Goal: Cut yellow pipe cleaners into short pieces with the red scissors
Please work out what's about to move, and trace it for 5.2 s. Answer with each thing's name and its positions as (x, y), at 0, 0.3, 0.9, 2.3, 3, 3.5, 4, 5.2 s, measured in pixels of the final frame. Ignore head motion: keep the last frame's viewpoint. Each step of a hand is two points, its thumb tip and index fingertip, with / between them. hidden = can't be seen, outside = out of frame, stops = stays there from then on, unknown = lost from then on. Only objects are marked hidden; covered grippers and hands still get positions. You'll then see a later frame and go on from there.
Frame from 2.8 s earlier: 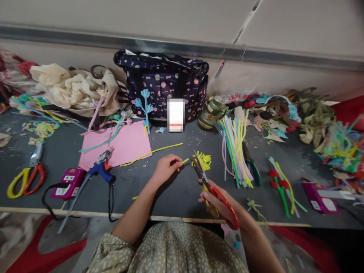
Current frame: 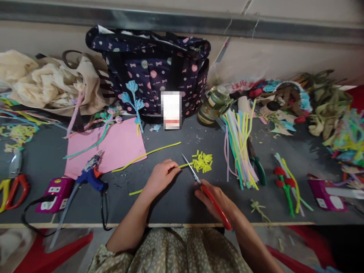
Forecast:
red and yellow handled scissors: hidden (206, 188) (205, 188) (226, 204) (220, 243) (210, 207) (212, 207) (205, 225)
yellow pipe cleaner: (180, 167) (180, 167) (181, 168) (162, 187) (153, 211) (153, 208) stops
left hand: (180, 168)/(179, 173) (180, 168)/(182, 172) (180, 169)/(181, 175) (194, 173)/(195, 174) (182, 194)/(184, 192) (178, 188)/(180, 184) (180, 186)/(182, 184) (183, 191)/(185, 187)

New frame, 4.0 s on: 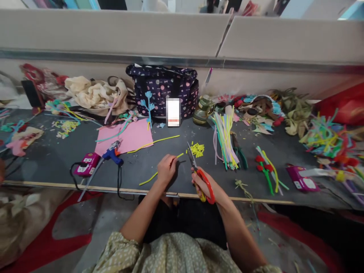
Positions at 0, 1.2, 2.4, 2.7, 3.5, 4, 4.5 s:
red and yellow handled scissors: (199, 174) (193, 183) (196, 178) (196, 179) (196, 172) (194, 182) (193, 181)
right hand: (192, 173)/(190, 170) (180, 182)/(186, 184) (180, 174)/(186, 179) (181, 173)/(187, 179) (187, 178)/(189, 175) (182, 181)/(189, 185) (180, 182)/(187, 186)

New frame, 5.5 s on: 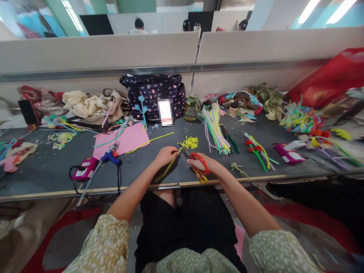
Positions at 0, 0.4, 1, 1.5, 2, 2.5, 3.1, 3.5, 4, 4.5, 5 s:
yellow pipe cleaner: (168, 167) (176, 165) (167, 161) stops
right hand: (186, 161)/(192, 166) (187, 159)/(193, 165) (191, 158)/(193, 163) (191, 160)/(193, 164) (190, 160)/(192, 163) (187, 163)/(190, 165) (192, 164)/(192, 163) (191, 163)/(195, 166) (196, 165)/(195, 166) (193, 162)/(195, 166) (191, 162)/(194, 166)

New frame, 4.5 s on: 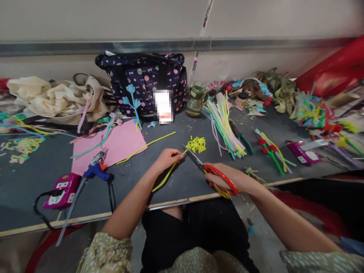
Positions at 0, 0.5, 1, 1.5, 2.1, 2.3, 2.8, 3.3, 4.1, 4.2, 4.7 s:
red and yellow handled scissors: (209, 169) (208, 170) (206, 167) (204, 167) (205, 167) (205, 166) (203, 169) (203, 172) (202, 166) stops
left hand: (185, 156)/(184, 159) (186, 155)/(185, 158) (188, 154)/(187, 158) (188, 154)/(186, 161) (186, 156)/(182, 160) (186, 155)/(182, 160) (185, 154)/(182, 159) (180, 148)/(179, 153) (183, 153)/(181, 156) stops
right hand: (207, 175)/(210, 179) (205, 176)/(209, 180) (203, 172)/(208, 177) (200, 171)/(205, 176) (202, 170)/(206, 174) (202, 170)/(205, 174) (200, 171)/(198, 174) (199, 179)/(194, 174) (199, 173)/(201, 173) stops

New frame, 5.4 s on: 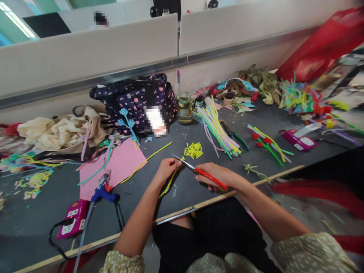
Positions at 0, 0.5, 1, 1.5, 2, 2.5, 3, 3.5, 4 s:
red and yellow handled scissors: (199, 171) (198, 171) (198, 172) (199, 170) (198, 170) (198, 170) (205, 168) (187, 176) (187, 177)
yellow pipe cleaner: (171, 179) (171, 179) (172, 179) (172, 178) (170, 178) (171, 176) (170, 176) (165, 171) (166, 174)
left hand: (184, 162)/(181, 167) (183, 162)/(181, 166) (183, 161)/(182, 166) (183, 165)/(182, 167) (182, 164)/(179, 170) (182, 163)/(179, 169) (181, 161)/(179, 166) (173, 156)/(173, 160) (173, 156)/(174, 161)
right hand: (196, 178)/(200, 180) (196, 178)/(201, 179) (195, 178)/(201, 181) (195, 177)/(200, 179) (194, 176)/(197, 178) (194, 175)/(195, 177) (196, 171)/(201, 177) (186, 176)/(188, 168) (172, 130)/(172, 129)

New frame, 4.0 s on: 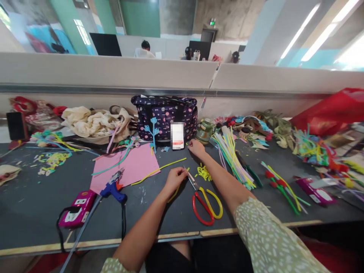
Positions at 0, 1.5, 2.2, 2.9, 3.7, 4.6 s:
red and yellow handled scissors: (199, 196) (200, 197) (207, 186) (210, 186) (210, 191) (213, 187)
yellow pipe cleaner: (178, 187) (180, 186) (180, 186) (180, 184) (180, 188) (185, 185)
left hand: (189, 171)/(187, 176) (189, 173)/(190, 176) (189, 173)/(189, 175) (190, 173)/(190, 177) (192, 176)/(191, 181) (193, 177)/(193, 182)
right hand: (190, 146)/(190, 145) (209, 211)/(205, 196) (206, 196)/(204, 188) (211, 195)/(203, 184) (207, 193)/(203, 193) (209, 182)/(207, 191)

